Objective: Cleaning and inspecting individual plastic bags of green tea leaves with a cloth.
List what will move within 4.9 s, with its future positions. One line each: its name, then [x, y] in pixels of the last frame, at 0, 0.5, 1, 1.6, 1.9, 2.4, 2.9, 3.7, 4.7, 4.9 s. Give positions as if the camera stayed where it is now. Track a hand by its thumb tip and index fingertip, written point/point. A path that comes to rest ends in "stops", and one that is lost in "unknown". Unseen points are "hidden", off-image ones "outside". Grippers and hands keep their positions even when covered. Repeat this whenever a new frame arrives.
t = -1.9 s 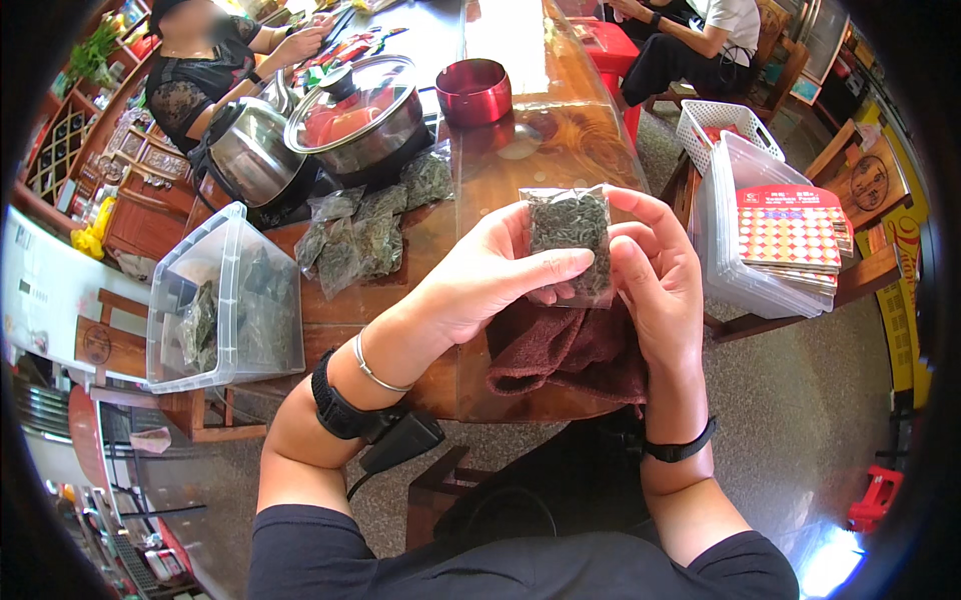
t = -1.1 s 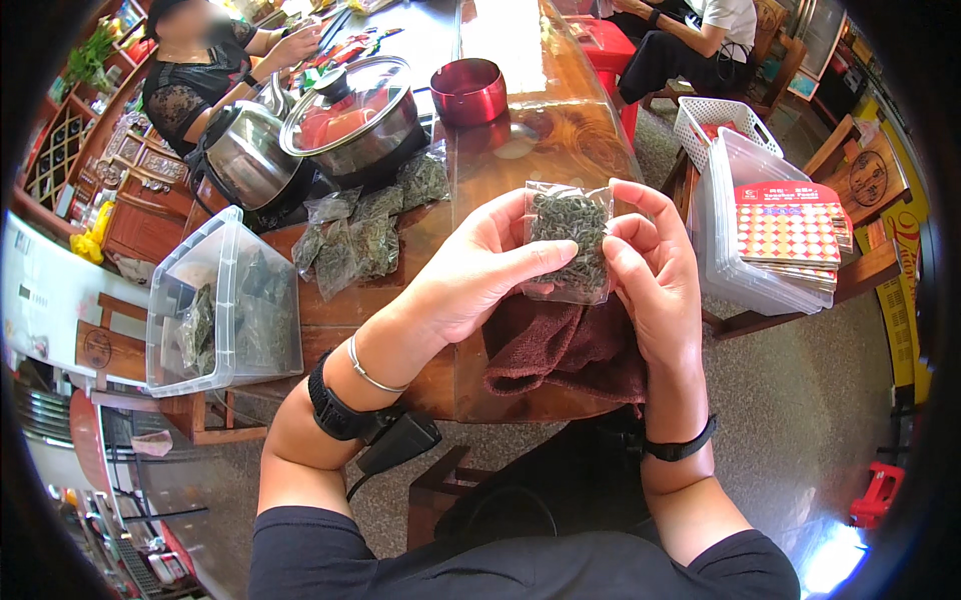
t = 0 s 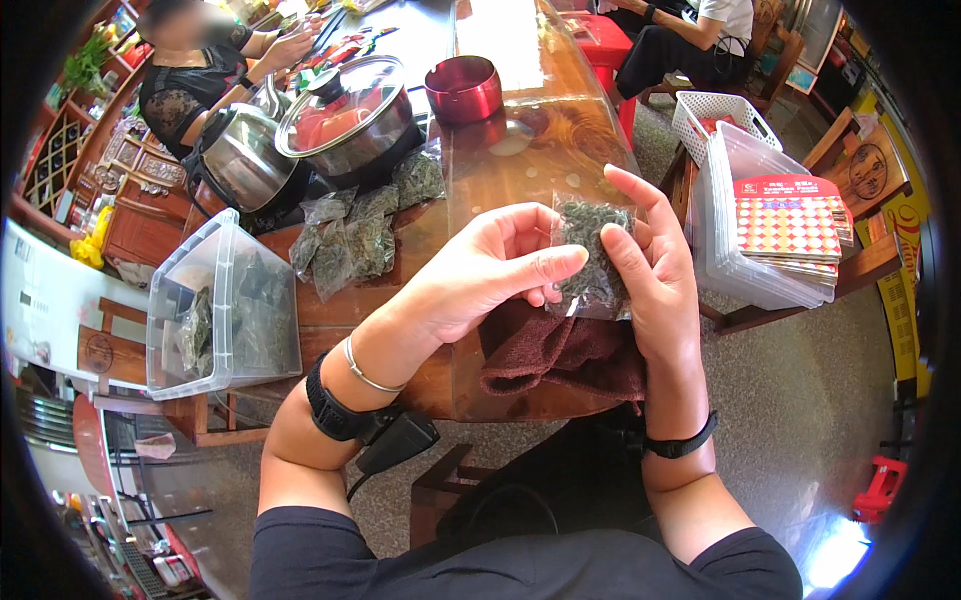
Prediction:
clear bag of green tea leaves: [592, 256] [572, 267] [566, 257] [481, 150] [206, 221] [176, 289] [174, 328] hidden hidden hidden
maroon cleaning cloth: [562, 352] [562, 352] [562, 352] [521, 337] [526, 350] [516, 350] [522, 354] [532, 350] [543, 340] [555, 340]
left hand: [583, 248]/[573, 242] [567, 234]/[578, 229] [537, 188]/[565, 202] [472, 150]/[481, 117] [188, 222]/[184, 178] [166, 283]/[164, 250] [168, 330]/[174, 301] [304, 277]/[276, 240] [418, 197]/[443, 151] [430, 184]/[449, 138]
right hand: [608, 226]/[615, 172] [606, 232]/[600, 183] [599, 231]/[601, 180] [545, 275]/[550, 216] [526, 333]/[522, 256] [524, 325]/[520, 258] [530, 316]/[523, 256] [524, 332]/[515, 286] [515, 348]/[513, 275] [542, 280]/[544, 232]

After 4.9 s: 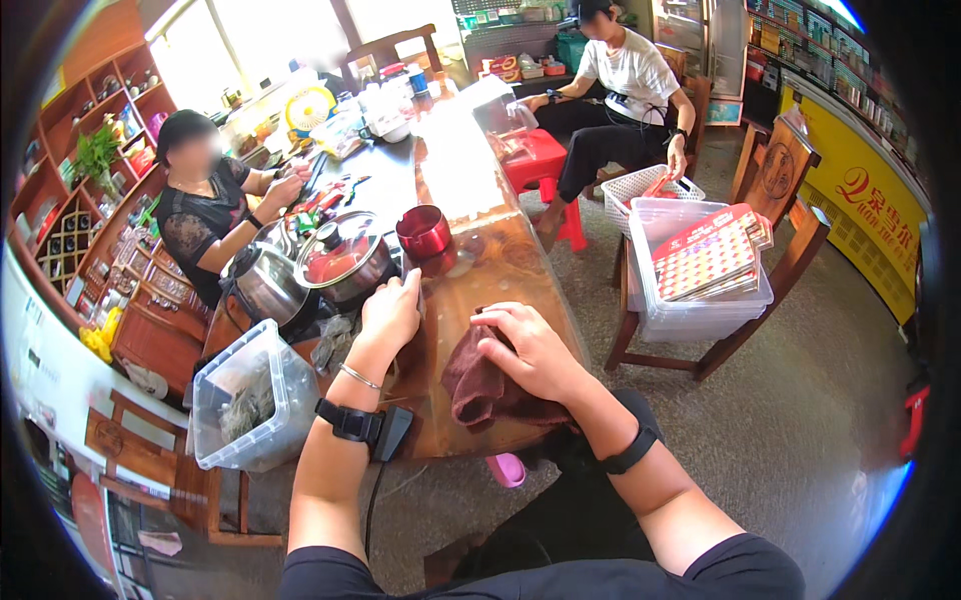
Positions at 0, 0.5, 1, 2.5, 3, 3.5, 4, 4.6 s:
clear bag of green tea leaves: hidden hidden [428, 287] [437, 287] [431, 288] [445, 290] [471, 310] [492, 338]
maroon cleaning cloth: [493, 382] [489, 379] [495, 358] [551, 292] [519, 309] [533, 319] [542, 317] [537, 332]
left hand: [406, 304]/[416, 269] [412, 296]/[403, 281] [408, 266]/[409, 271] [430, 276]/[437, 266] [427, 278]/[433, 270] [443, 283]/[449, 274] [463, 292]/[473, 287] [486, 312]/[489, 313]
right hand: [485, 352]/[482, 322] [491, 347]/[497, 327] [484, 279]/[500, 269] [627, 249]/[577, 238] [552, 280]/[523, 254] [520, 308]/[517, 271] [569, 281]/[548, 262] [504, 335]/[496, 312]

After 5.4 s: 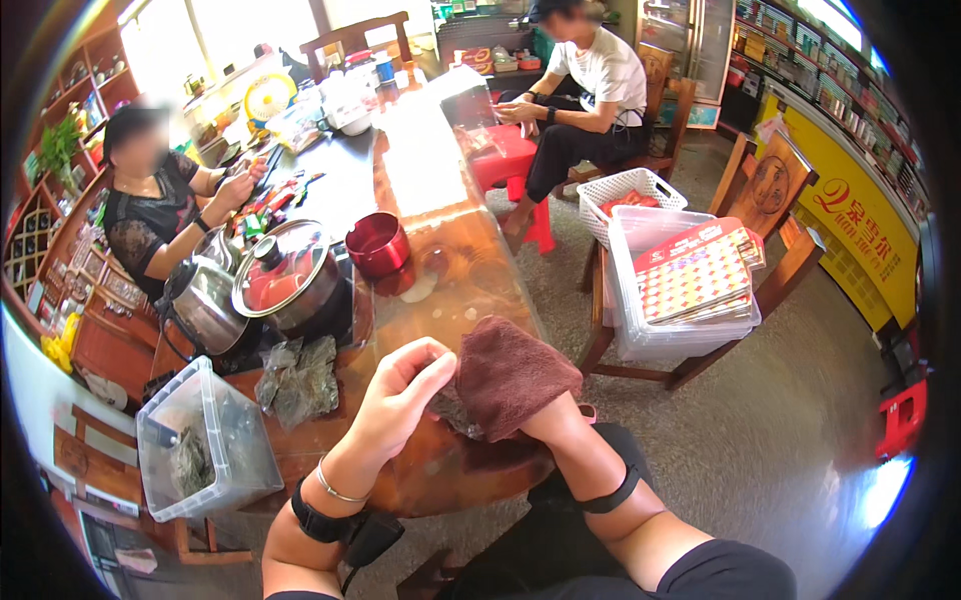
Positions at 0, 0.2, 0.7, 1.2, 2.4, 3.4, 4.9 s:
clear bag of green tea leaves: [455, 399] [461, 393] [420, 343] [459, 347] [442, 334] [454, 352] [456, 406]
maroon cleaning cloth: [510, 378] [519, 377] [504, 378] [518, 381] [515, 380] [530, 374] [509, 384]
left hand: [452, 358]/[455, 367] [444, 351]/[449, 361] [378, 318]/[386, 317] [434, 335]/[425, 335] [411, 319]/[408, 319] [410, 319]/[443, 305] [454, 351]/[445, 364]
right hand: [471, 383]/[473, 365] [473, 373]/[476, 352] [479, 367]/[475, 327] [482, 378]/[482, 356] [502, 349]/[494, 309] [518, 329]/[518, 313] [469, 384]/[460, 357]

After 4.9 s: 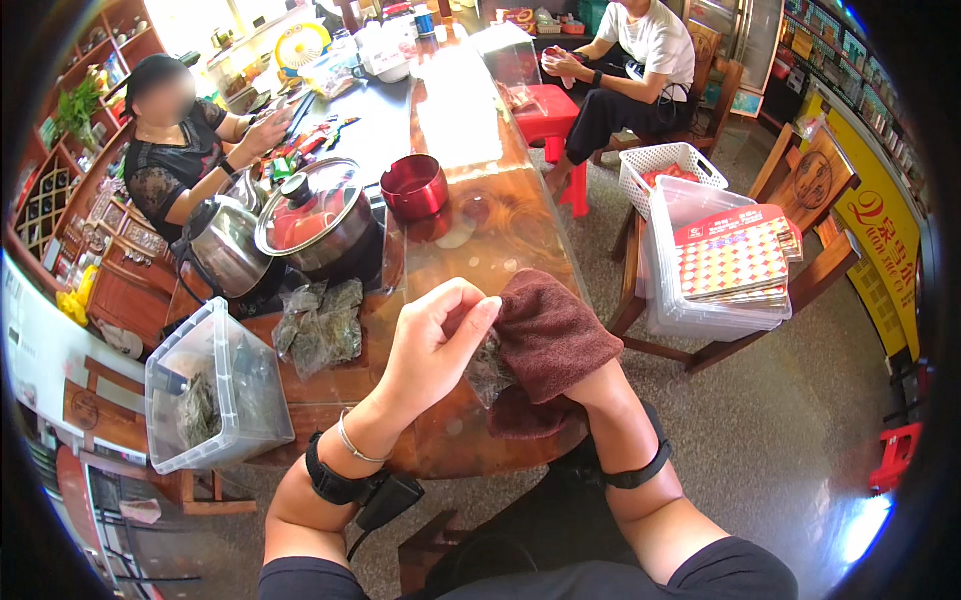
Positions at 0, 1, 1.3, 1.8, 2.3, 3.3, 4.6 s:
clear bag of green tea leaves: [490, 364] [479, 330] [483, 345] [488, 286] [497, 297] [486, 310] [498, 328]
maroon cleaning cloth: [548, 345] [551, 344] [548, 350] [562, 337] [565, 331] [557, 338] [565, 339]
left hand: [494, 303]/[483, 317] [460, 269]/[461, 287] [476, 282]/[481, 289] [486, 297]/[482, 270] [492, 295]/[479, 255] [475, 288]/[471, 250] [500, 312]/[496, 272]
right hand: [506, 342]/[498, 312] [526, 335]/[521, 312] [510, 361]/[502, 337] [531, 302]/[529, 278] [534, 302]/[540, 268] [524, 322]/[521, 291] [534, 319]/[533, 292]

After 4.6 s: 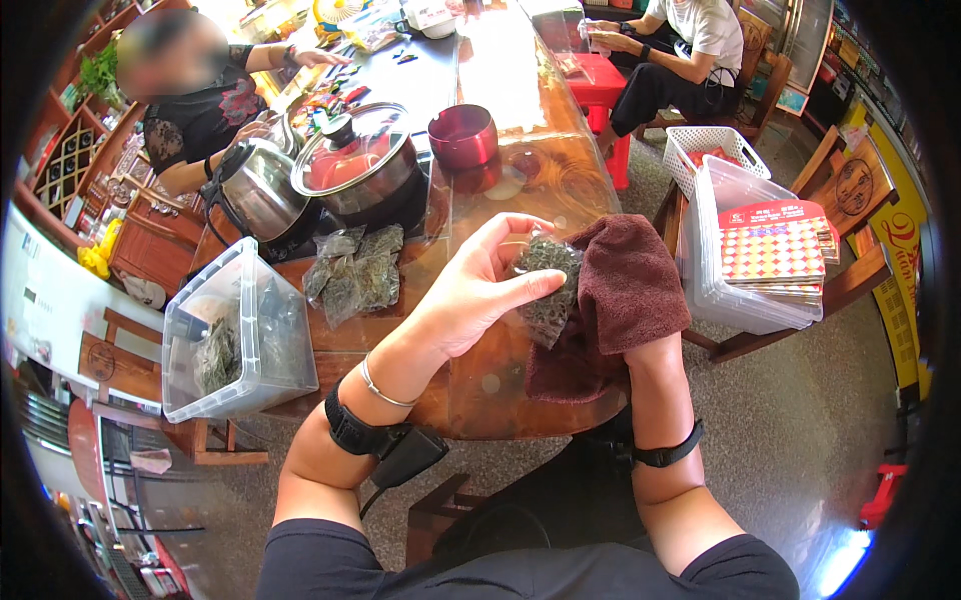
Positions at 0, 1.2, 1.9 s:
clear bag of green tea leaves: [547, 285] [251, 281] hidden
maroon cleaning cloth: [613, 303] [589, 297] [594, 299]
left hand: [552, 267]/[549, 226] [245, 274]/[238, 216] [215, 310]/[199, 280]
right hand: [583, 279]/[584, 251] [560, 275]/[564, 253] [572, 265]/[570, 250]

